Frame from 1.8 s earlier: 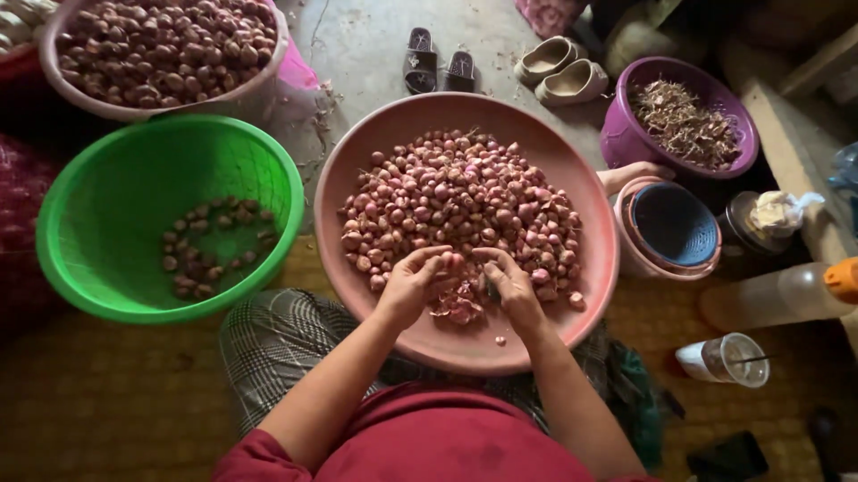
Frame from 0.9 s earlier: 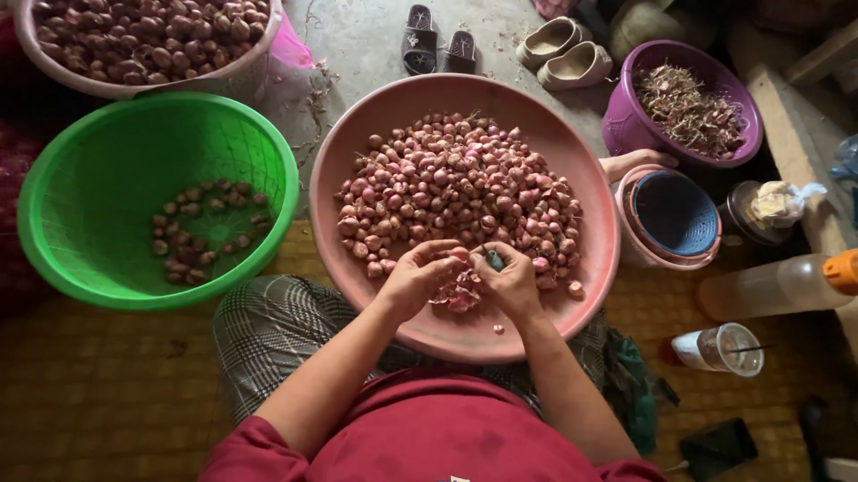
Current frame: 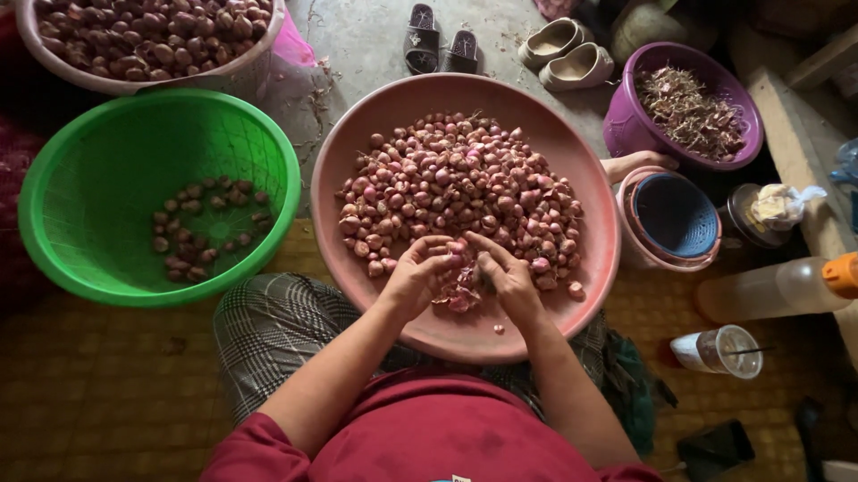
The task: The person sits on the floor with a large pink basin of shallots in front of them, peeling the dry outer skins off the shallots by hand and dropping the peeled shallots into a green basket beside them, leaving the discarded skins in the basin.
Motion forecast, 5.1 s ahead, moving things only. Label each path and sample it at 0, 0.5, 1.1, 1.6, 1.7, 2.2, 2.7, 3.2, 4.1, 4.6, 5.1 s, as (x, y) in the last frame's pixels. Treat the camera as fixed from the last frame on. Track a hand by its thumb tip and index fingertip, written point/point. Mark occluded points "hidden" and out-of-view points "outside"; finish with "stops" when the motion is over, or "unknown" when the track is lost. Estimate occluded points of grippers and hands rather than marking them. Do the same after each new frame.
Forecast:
small knife with teal handle: (483, 277) (487, 272) (483, 274) (488, 260) (491, 260) (478, 268) (476, 267) (490, 261) (469, 277) (499, 257) (496, 265)
small pink shallot: (456, 248) (450, 252) (447, 254) (430, 261) (426, 255) (450, 271) (451, 273) hidden hidden hidden hidden
small pink shallot: hidden hidden hidden hidden hidden hidden hidden hidden (446, 269) (463, 264) (466, 263)
left hand: (445, 256)/(449, 240) (450, 260)/(447, 242) (446, 253)/(452, 241) (438, 251)/(443, 252) (435, 255)/(437, 257) (451, 273)/(449, 272) (448, 269)/(447, 265) (393, 248)/(401, 246) (440, 285)/(448, 278) (458, 266)/(464, 260) (458, 269)/(462, 258)
right hand: (481, 257)/(469, 238) (483, 263)/(469, 245) (479, 258)/(467, 247) (468, 263)/(466, 253) (473, 263)/(473, 247) (461, 276)/(459, 265) (460, 267)/(462, 269) (472, 259)/(472, 255) (456, 285)/(457, 267) (478, 256)/(476, 254) (477, 265)/(473, 258)

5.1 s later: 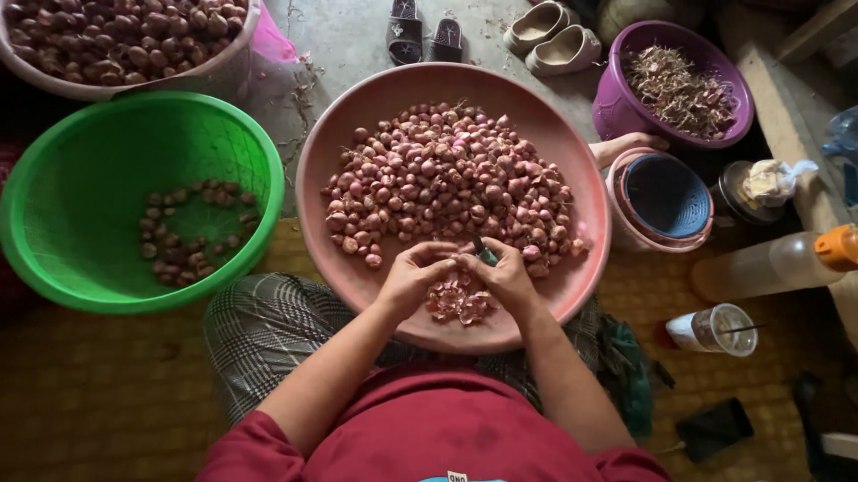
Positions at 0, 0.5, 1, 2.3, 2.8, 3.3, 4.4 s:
small knife with teal handle: (487, 254) (465, 261) (468, 262) (476, 259) (503, 263) (487, 263) (487, 256)
small pink shallot: hidden hidden hidden hidden (442, 260) (463, 258) (450, 262)
right hand: (467, 256)/(463, 248) (463, 263)/(455, 248) (458, 262)/(454, 248) (455, 253)/(455, 253) (493, 267)/(496, 249) (465, 264)/(470, 256) (467, 260)/(467, 246)

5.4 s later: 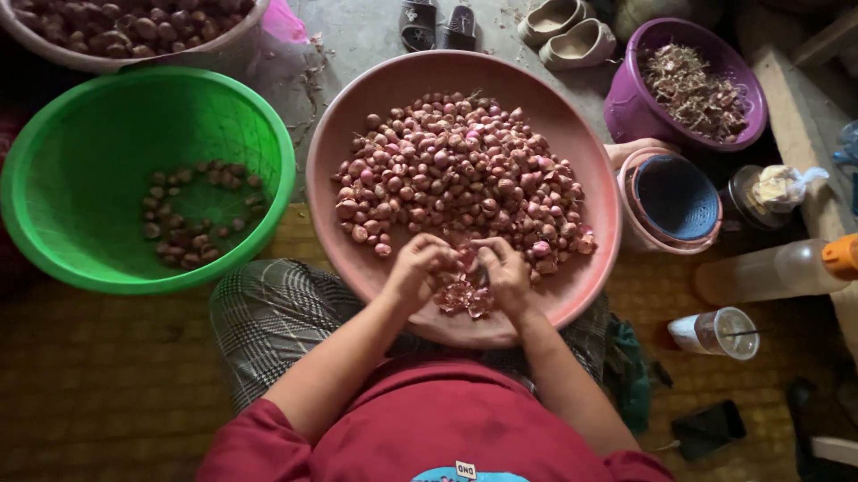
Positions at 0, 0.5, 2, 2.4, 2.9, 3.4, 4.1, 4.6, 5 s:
small knife with teal handle: (479, 272) (461, 263) (487, 252) (467, 261) (473, 258) (486, 259) (505, 246) (480, 257) (476, 248)
left hand: (443, 244)/(441, 244) (403, 256)/(401, 245) (450, 262)/(450, 249) (449, 258)/(443, 248) (454, 266)/(450, 256) (448, 263)/(459, 266) (346, 203)/(346, 191) (428, 265)/(431, 257) (447, 248)/(445, 238)
right hand: (482, 251)/(472, 244) (441, 264)/(441, 252) (477, 240)/(470, 235) (459, 262)/(452, 248) (460, 257)/(455, 246) (464, 258)/(462, 252) (482, 248)/(479, 235) (457, 257)/(458, 242) (453, 253)/(454, 250)

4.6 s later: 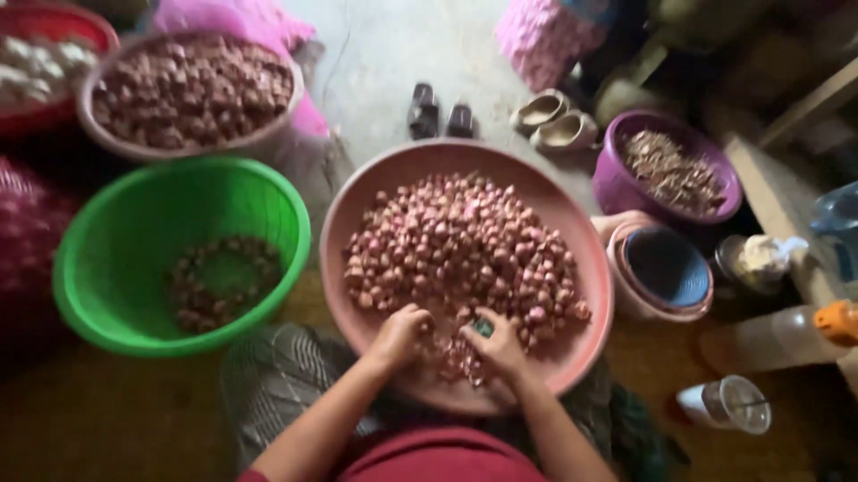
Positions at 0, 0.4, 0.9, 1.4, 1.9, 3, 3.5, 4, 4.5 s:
small knife with teal handle: (481, 325) (476, 317) (467, 339) (459, 325) (461, 329) (471, 345) (495, 329) (486, 352) (473, 343)
small pink shallot: hidden (453, 315) (436, 311) (439, 318) (442, 320) (451, 318) (463, 330) (443, 324) hidden
left hand: (431, 334)/(434, 326) (448, 317)/(447, 307) (428, 311)/(427, 297) (436, 320)/(434, 307) (440, 327)/(438, 318) (441, 322)/(444, 308) (467, 336)/(456, 312) (436, 318)/(434, 304) (397, 299)/(399, 296)
right hand: (459, 326)/(460, 311) (454, 322)/(455, 319) (465, 320)/(452, 299) (460, 328)/(449, 315) (454, 323)/(447, 320) (471, 324)/(458, 313) (475, 326)/(471, 319) (484, 331)/(471, 319) (465, 324)/(456, 319)

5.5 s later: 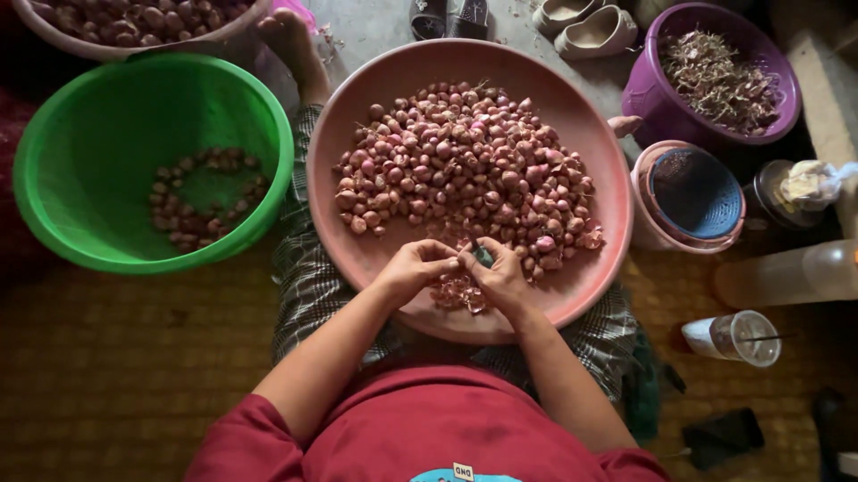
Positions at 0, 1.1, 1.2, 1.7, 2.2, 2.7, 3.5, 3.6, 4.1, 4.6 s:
small knife with teal handle: (483, 254) (492, 265) (490, 263) (481, 248) (467, 254) (474, 262) (495, 257) (494, 256) (482, 280) (480, 268)
small pink shallot: hidden hidden (419, 202) (450, 249) (452, 249) (453, 255) stops
left hand: (453, 258)/(456, 256) (405, 204)/(404, 208) (420, 210)/(421, 211) (451, 252)/(450, 241) (450, 248)/(446, 243) (458, 265)/(452, 255) (455, 257)/(456, 252) (453, 256)/(454, 252) (447, 251)/(449, 246) (458, 260)/(453, 254)
right hand: (463, 253)/(463, 249) (491, 244)/(479, 230) (491, 246)/(479, 232) (460, 249)/(457, 242) (467, 259)/(459, 242) (467, 259)/(461, 256) (470, 262)/(484, 224) (472, 259)/(481, 225) (478, 261)/(462, 252) (473, 264)/(464, 252)

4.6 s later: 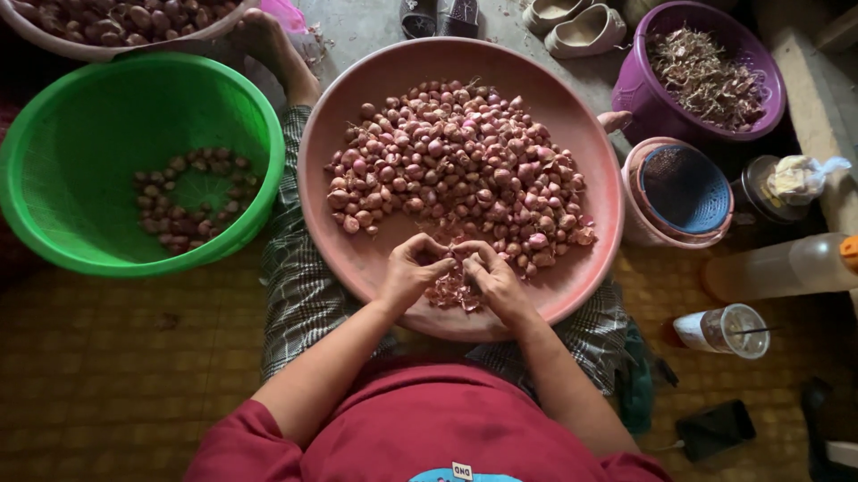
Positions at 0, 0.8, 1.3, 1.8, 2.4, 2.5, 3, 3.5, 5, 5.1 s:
small knife with teal handle: (473, 266) (506, 276) (509, 262) (498, 262) (503, 255) (503, 253) (503, 248) (494, 281) stops
left hand: (452, 259)/(447, 253) (451, 271)/(462, 259) (470, 264)/(471, 255) (463, 251)/(468, 254) (477, 270)/(472, 245) (475, 261)/(474, 251) (463, 258)/(466, 255) (455, 251)/(453, 243) (455, 252)/(461, 244) (455, 250)/(463, 246)
right hand: (467, 262)/(457, 250) (496, 279)/(495, 264) (488, 268)/(493, 248) (478, 264)/(479, 257) (482, 257)/(479, 253) (485, 255)/(480, 251) (484, 249)/(484, 252) (495, 261)/(483, 239) (490, 269)/(478, 246) (486, 270)/(473, 250)

